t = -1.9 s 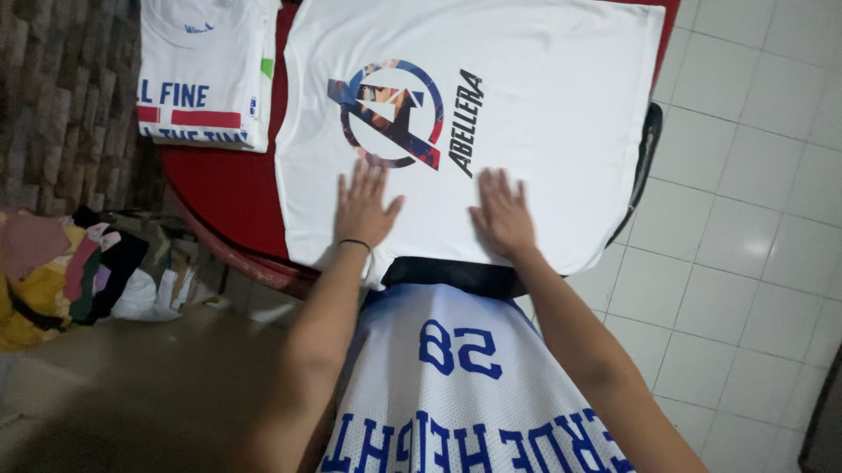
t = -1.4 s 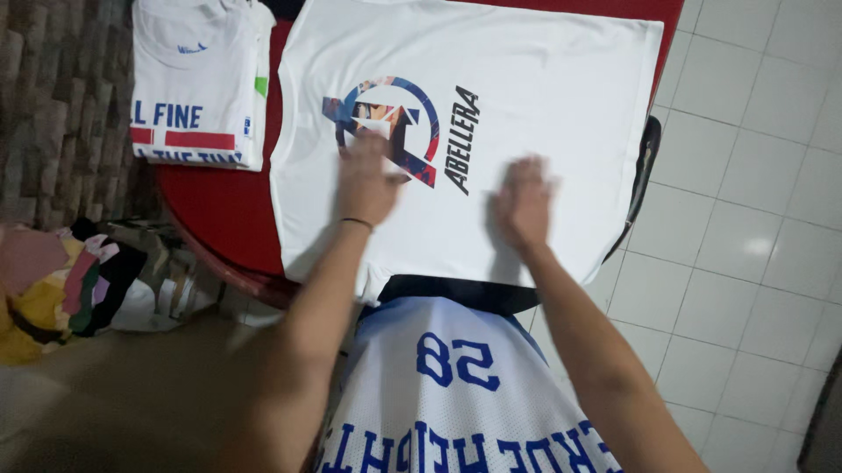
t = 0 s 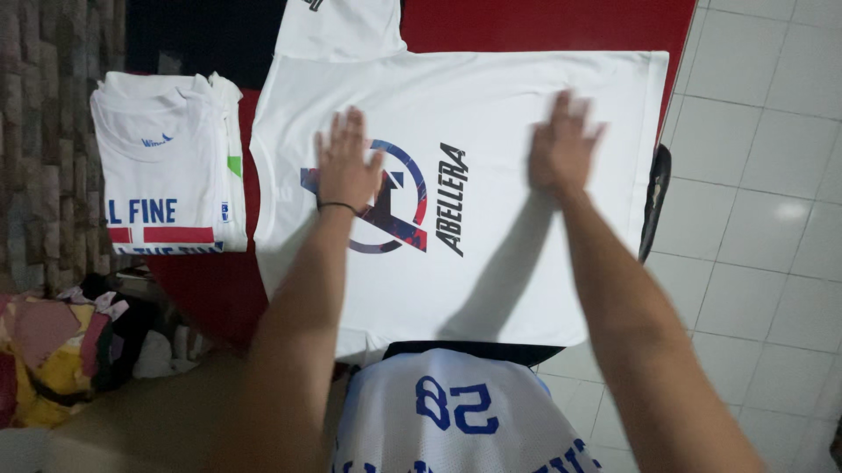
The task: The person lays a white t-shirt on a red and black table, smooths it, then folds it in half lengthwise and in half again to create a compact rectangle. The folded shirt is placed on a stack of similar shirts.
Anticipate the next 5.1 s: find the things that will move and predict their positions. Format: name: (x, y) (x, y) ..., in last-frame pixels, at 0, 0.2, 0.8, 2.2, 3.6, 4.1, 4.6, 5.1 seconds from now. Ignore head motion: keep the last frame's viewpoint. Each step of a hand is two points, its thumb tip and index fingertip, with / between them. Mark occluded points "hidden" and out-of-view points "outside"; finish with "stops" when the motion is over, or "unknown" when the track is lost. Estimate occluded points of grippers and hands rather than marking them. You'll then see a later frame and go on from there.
left hand: (380, 149)/(356, 111) (360, 126)/(327, 91) (394, 133)/(377, 95) (373, 245)/(354, 212) (399, 317)/(380, 281) (401, 315)/(382, 279) (401, 316)/(382, 279) (388, 317)/(370, 280)
right hand: (537, 125)/(566, 94) (596, 109)/(629, 86) (529, 105)/(561, 68) (522, 232)/(549, 201) (485, 334)/(500, 294) (514, 330)/(520, 299) (516, 330)/(519, 304) (532, 325)/(547, 294)

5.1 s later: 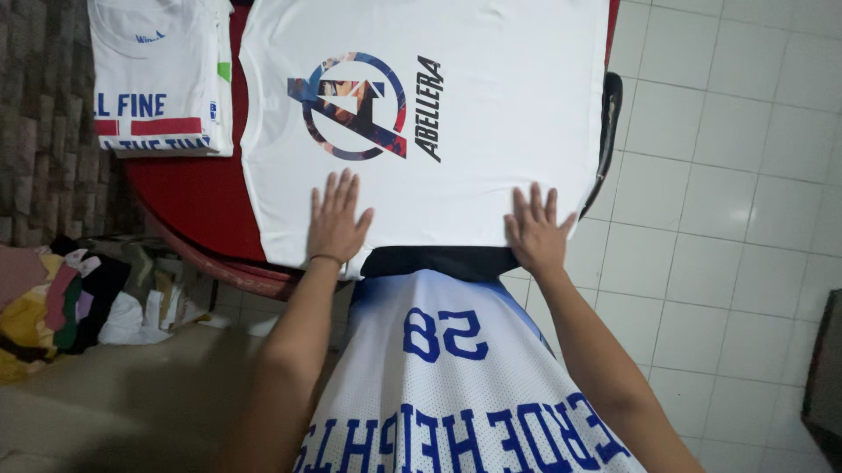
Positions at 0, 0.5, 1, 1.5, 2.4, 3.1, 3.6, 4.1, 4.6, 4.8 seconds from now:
white t-shirt with ABELLERA logo: (426, 113) (426, 113) (426, 113) (426, 113) (428, 116) (431, 118) (435, 126) (430, 122) (433, 142) (425, 116)
left hand: (368, 210)/(351, 175) (394, 204)/(377, 165) (301, 218)/(272, 191) (365, 223)/(343, 188) (273, 258)/(258, 262) (294, 288)/(293, 289) (266, 308)/(269, 293) (265, 300)/(265, 290) (236, 260)/(244, 258) (218, 144)/(232, 138)
right hand: (508, 216)/(522, 190) (447, 209)/(458, 172) (522, 201)/(551, 171) (461, 219)/(469, 185) (582, 215)/(588, 208) (578, 236)/(576, 239) (609, 249)/(610, 234) (592, 248)/(599, 237) (627, 230)/(616, 224) (608, 141)/(601, 134)

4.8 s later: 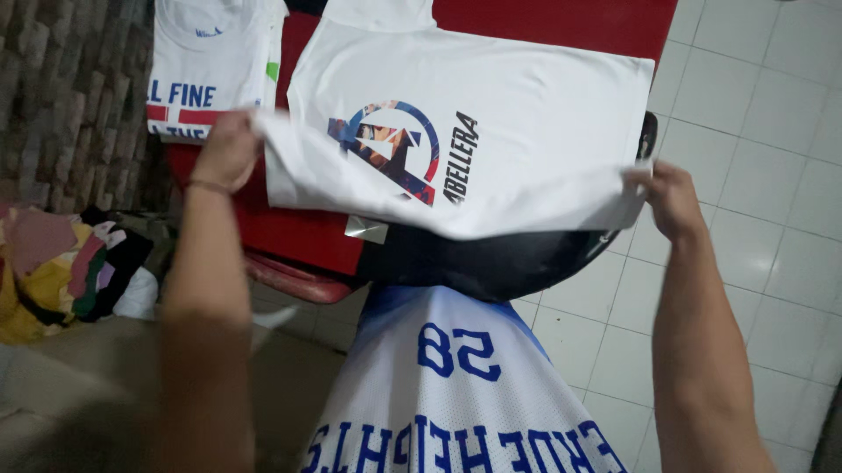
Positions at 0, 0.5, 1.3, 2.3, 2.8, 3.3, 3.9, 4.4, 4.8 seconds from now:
white t-shirt with ABELLERA logo: (460, 138) (464, 141) (461, 130) outside (478, 111) (471, 124) (465, 136) stops
left hand: (275, 135)/(287, 132) (291, 197)/(283, 198) (279, 154)/(278, 164) outside (298, 163)/(290, 159) (286, 197)/(276, 192) (281, 205)/(269, 203) (421, 202)/(418, 165) (366, 195)/(338, 163)
right hand: (634, 182)/(626, 175) (594, 223)/(606, 223) (640, 194)/(656, 178) outside (633, 207)/(636, 200) (621, 228)/(624, 223) (622, 235)/(633, 229) (431, 195)/(438, 162) (433, 193)/(451, 159)

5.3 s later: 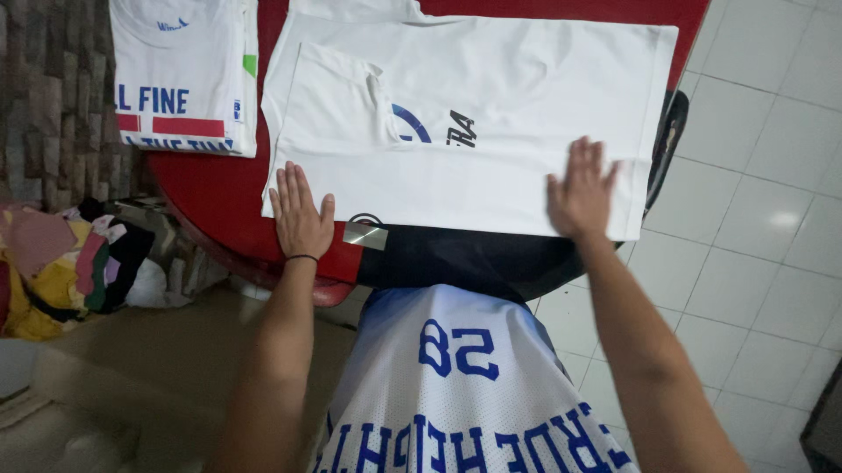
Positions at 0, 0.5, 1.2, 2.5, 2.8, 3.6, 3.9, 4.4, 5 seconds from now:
left hand: (330, 195)/(295, 166) (330, 196)/(296, 167) (447, 203)/(440, 163) (474, 212)/(469, 170) (475, 214)/(471, 172) (515, 231)/(527, 203) (533, 183)/(540, 156) (544, 166)/(542, 159) (527, 198)/(539, 173)
right hand: (549, 176)/(579, 142) (630, 171)/(634, 162) (496, 185)/(500, 157) (488, 236)/(500, 197) (518, 242)/(532, 206) (562, 218)/(561, 206) (534, 241)/(536, 232) (537, 242)/(535, 225) (533, 205)/(536, 178)

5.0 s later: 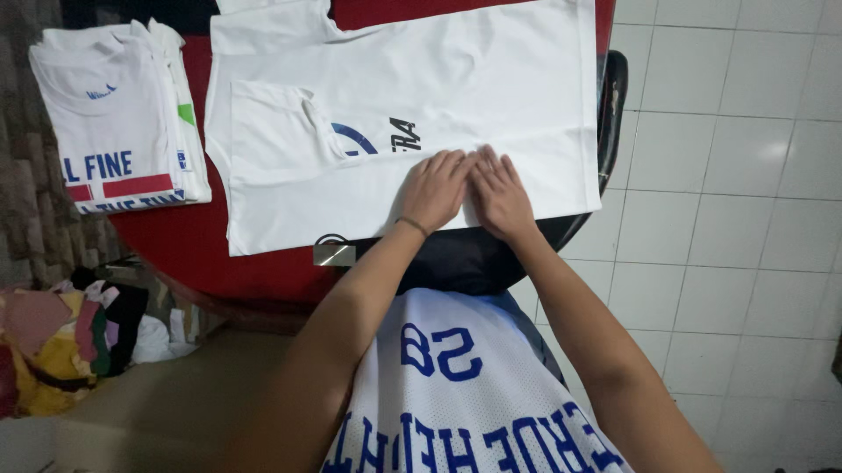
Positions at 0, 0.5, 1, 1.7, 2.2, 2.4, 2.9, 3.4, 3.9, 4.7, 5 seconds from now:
left hand: (465, 183)/(472, 155) (340, 206)/(312, 171) (273, 216)/(230, 194) (375, 214)/(353, 177) (396, 206)/(376, 163) (437, 208)/(442, 167) (439, 212)/(465, 187) (443, 220)/(465, 186) (448, 230)/(471, 195) (291, 240)/(244, 223) (395, 202)/(379, 164)
right hand: (475, 188)/(472, 160) (526, 164)/(557, 129) (533, 154)/(567, 120) (440, 193)/(454, 150) (460, 229)/(465, 192) (461, 227)/(471, 190) (471, 222)/(469, 193) (470, 226)/(465, 204) (469, 229)/(464, 206) (493, 233)/(498, 203) (414, 197)/(419, 155)

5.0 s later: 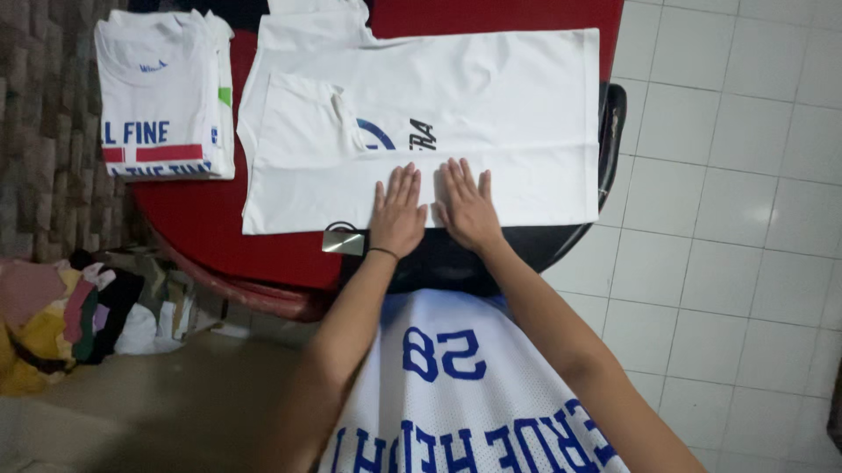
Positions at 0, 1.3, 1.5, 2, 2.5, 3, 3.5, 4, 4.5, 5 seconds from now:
white t-shirt with ABELLERA logo: (422, 131) (422, 131) (422, 131) (422, 131) (422, 131) (422, 131) (422, 131) (442, 127) (430, 121) (427, 128)
left hand: (421, 209)/(410, 171) (419, 206)/(405, 168) (374, 204)/(351, 171) (286, 211)/(246, 192) (336, 176)/(316, 143) (339, 125)/(317, 87) (354, 94)/(322, 61) (302, 78)/(310, 53) (278, 77)/(271, 69) (267, 208)/(263, 199)
right hand: (440, 205)/(450, 167) (446, 196)/(455, 159) (494, 182)/(517, 148) (537, 177)/(569, 146) (401, 179)/(406, 140) (408, 202)/(420, 165) (411, 203)/(421, 166) (370, 116)/(361, 85) (350, 96)/(352, 90) (347, 200)/(346, 194)

